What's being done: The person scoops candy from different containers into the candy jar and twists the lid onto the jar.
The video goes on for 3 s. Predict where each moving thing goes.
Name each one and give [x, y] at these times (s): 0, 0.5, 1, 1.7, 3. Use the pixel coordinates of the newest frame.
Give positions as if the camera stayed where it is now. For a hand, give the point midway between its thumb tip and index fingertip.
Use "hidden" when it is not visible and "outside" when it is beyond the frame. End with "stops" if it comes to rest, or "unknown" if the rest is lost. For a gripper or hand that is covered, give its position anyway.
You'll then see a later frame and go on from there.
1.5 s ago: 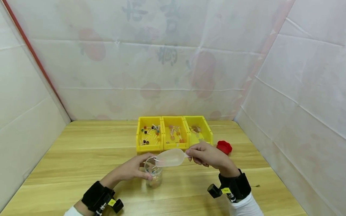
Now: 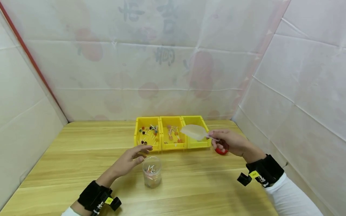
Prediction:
translucent plastic scoop: [195, 133] [202, 134] [204, 138] [198, 137] [195, 133]
left hand: [150, 154] [141, 139] [136, 134] stops
right hand: [213, 138] [213, 138] [213, 140] [207, 138] [202, 136]

